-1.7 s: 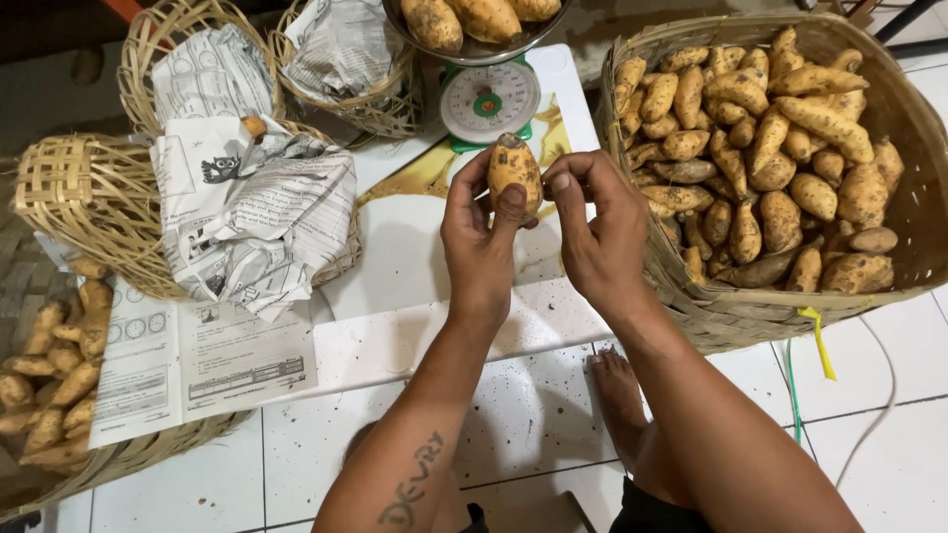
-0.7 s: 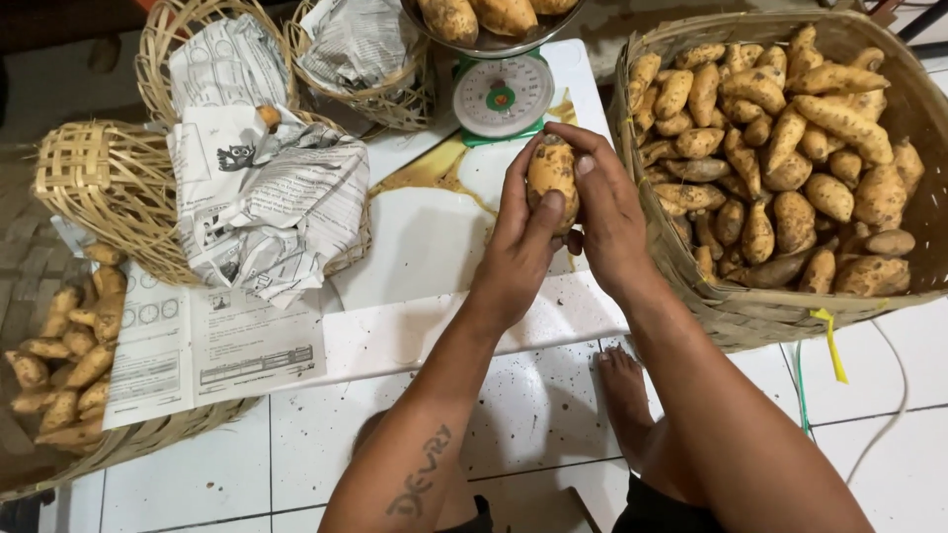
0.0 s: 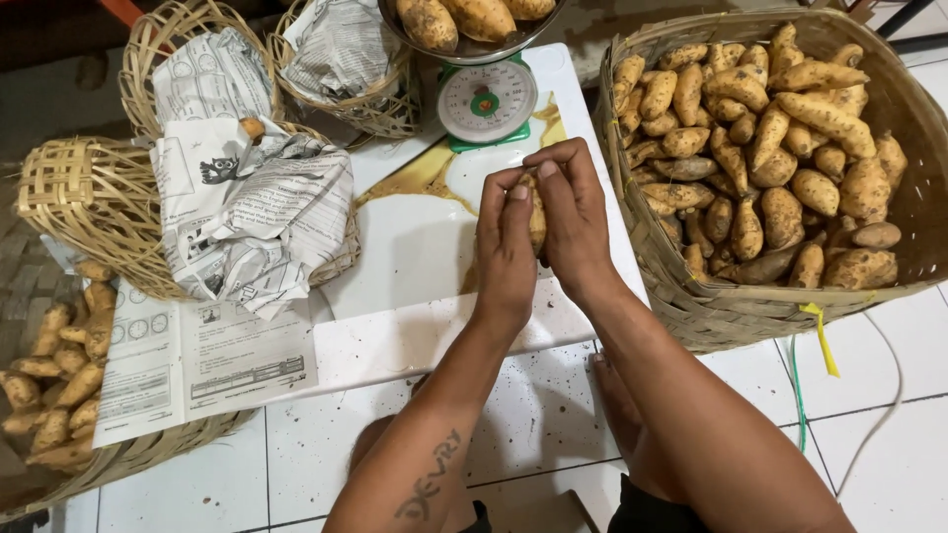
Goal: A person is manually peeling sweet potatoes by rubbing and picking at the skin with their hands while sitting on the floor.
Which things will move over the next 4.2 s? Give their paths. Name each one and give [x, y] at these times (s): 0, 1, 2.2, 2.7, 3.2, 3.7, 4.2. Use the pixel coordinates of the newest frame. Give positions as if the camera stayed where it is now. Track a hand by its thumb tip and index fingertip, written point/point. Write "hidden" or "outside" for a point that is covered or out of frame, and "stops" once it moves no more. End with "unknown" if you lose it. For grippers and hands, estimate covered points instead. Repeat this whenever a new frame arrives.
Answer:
small oval sweet potato: [533, 212] [538, 229] [602, 237] [624, 234] [664, 233] [647, 242] hidden
left hand: [516, 187]/[537, 170] [502, 186]/[544, 182] [582, 210]/[587, 182] [614, 201]/[620, 176] [648, 212]/[657, 191] [628, 213]/[638, 191] [614, 213]/[625, 193]
right hand: [545, 169]/[529, 166] [545, 182]/[517, 180] [620, 197]/[575, 176] [647, 196]/[603, 176] [700, 216]/[653, 191] [677, 221]/[638, 194] [651, 223]/[616, 198]

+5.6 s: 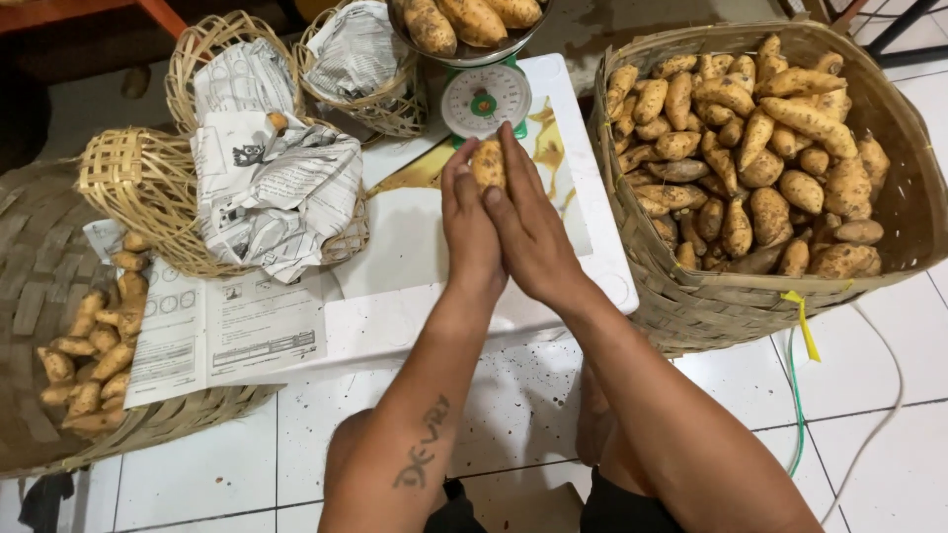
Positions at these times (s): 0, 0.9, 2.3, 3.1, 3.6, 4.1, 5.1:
small oval sweet potato: [489, 167] [471, 178] [503, 186] [507, 181] [522, 182] [449, 157] [486, 195]
left hand: [462, 170]/[474, 140] [443, 170]/[455, 154] [469, 169]/[482, 173] [496, 166]/[500, 164] [536, 182]/[515, 165] [448, 164]/[441, 152] [504, 168]/[502, 172]
right hand: [488, 187]/[501, 124] [462, 204]/[455, 146] [524, 144]/[489, 127] [530, 136]/[495, 137] [550, 134]/[523, 154] [454, 217]/[461, 160] [501, 168]/[500, 129]

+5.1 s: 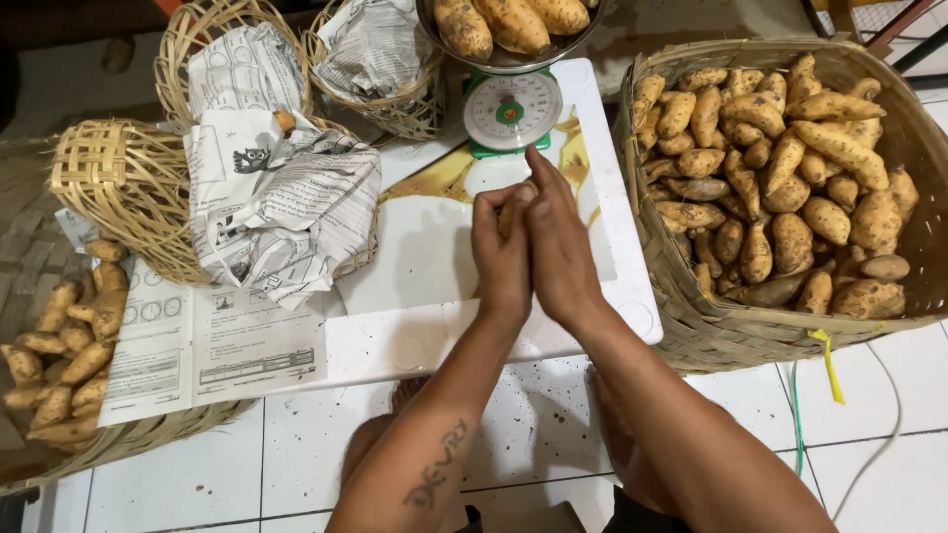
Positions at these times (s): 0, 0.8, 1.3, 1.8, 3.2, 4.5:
small oval sweet potato: [508, 218] [467, 183] [484, 198] [503, 214] hidden [549, 173]
left hand: [528, 187]/[522, 189] [446, 176]/[451, 175] [477, 175]/[496, 189] [486, 179]/[501, 187] [496, 190]/[506, 187] [571, 226]/[549, 160]
right hand: [534, 197]/[528, 145] [460, 274]/[472, 196] [474, 259]/[494, 174] [494, 231]/[503, 158] [504, 218]/[502, 152] [546, 183]/[549, 135]

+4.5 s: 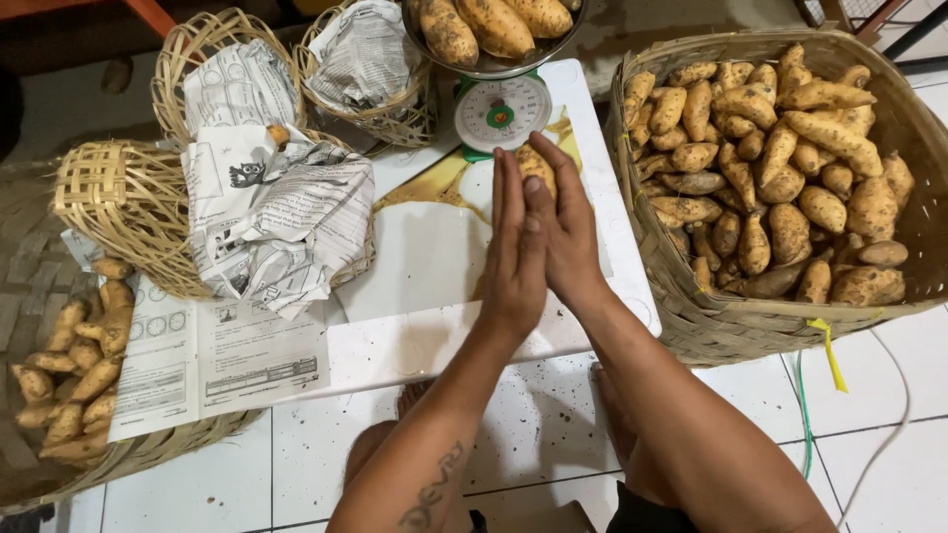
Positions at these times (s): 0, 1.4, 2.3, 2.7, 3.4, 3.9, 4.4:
small oval sweet potato: [535, 173] [522, 237] [501, 217] [517, 202] [537, 229] [531, 207] [525, 226]
left hand: [558, 225]/[534, 161] [494, 180]/[540, 166] [461, 192]/[500, 176] [478, 194]/[510, 179] [526, 199]/[529, 215] [506, 206]/[529, 208] [472, 200]/[513, 205]
right hand: [532, 184]/[534, 135] [536, 203]/[503, 206] [497, 229]/[501, 191] [512, 209]/[507, 178] [549, 172]/[509, 201] [552, 177]/[516, 183] [546, 177]/[504, 207]

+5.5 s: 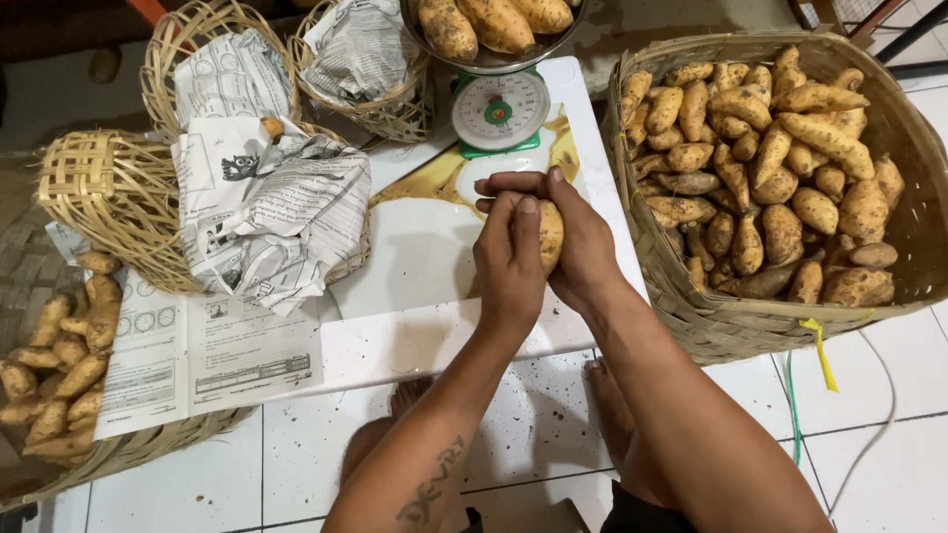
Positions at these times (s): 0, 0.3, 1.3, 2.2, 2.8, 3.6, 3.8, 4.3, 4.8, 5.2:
small oval sweet potato: [547, 235] [459, 210] [451, 184] [507, 217] [541, 237] [521, 233] [516, 232] [489, 208] [508, 192] [509, 193]
left hand: [478, 188]/[506, 198] [417, 168]/[441, 186] [420, 179]/[449, 179] [459, 181]/[484, 195] [481, 194]/[509, 205] [461, 196]/[497, 205] [462, 196]/[502, 203] [437, 187]/[479, 183] [492, 197]/[495, 155] [493, 211]/[492, 158]
right hand: [556, 172]/[494, 171] [470, 242]/[471, 176] [456, 262]/[451, 185] [470, 246]/[470, 177] [550, 166]/[501, 176] [517, 200]/[505, 203] [532, 183]/[511, 206] [492, 237]/[486, 166] [509, 213]/[515, 143] [506, 213]/[515, 146]

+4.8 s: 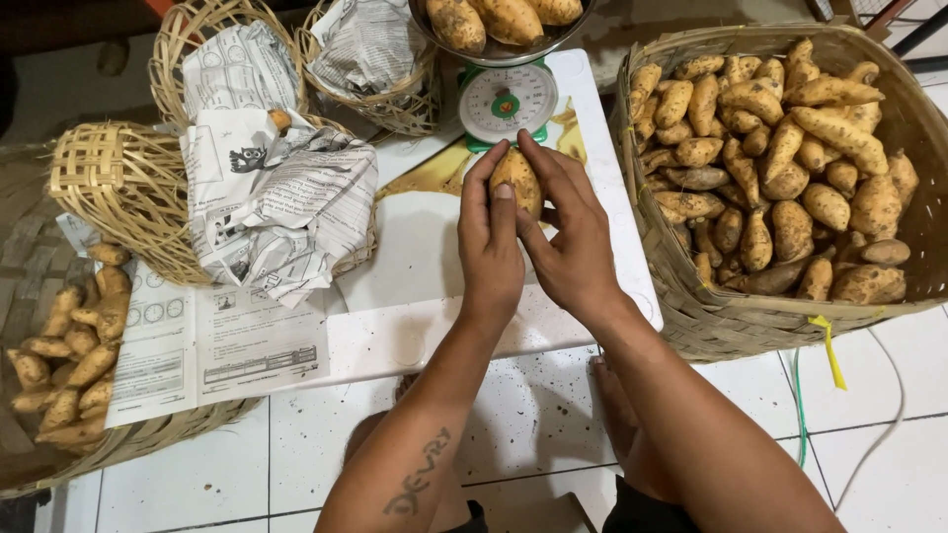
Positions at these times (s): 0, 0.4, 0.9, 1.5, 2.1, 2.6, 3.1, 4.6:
small oval sweet potato: [515, 184] [516, 185] [512, 189] [512, 189] [511, 191] [513, 189] [492, 189] [507, 204]
left hand: [499, 188]/[502, 146] [499, 203]/[498, 149] [494, 209]/[500, 156] [496, 206]/[500, 156] [493, 208]/[497, 157] [497, 215]/[500, 154] [466, 188]/[477, 150] [500, 212]/[527, 173]
right hand: [516, 205]/[523, 134] [513, 205]/[523, 137] [501, 208]/[513, 153] [500, 210]/[511, 154] [501, 208]/[511, 155] [505, 208]/[514, 155] [494, 213]/[511, 176] [534, 213]/[529, 186]

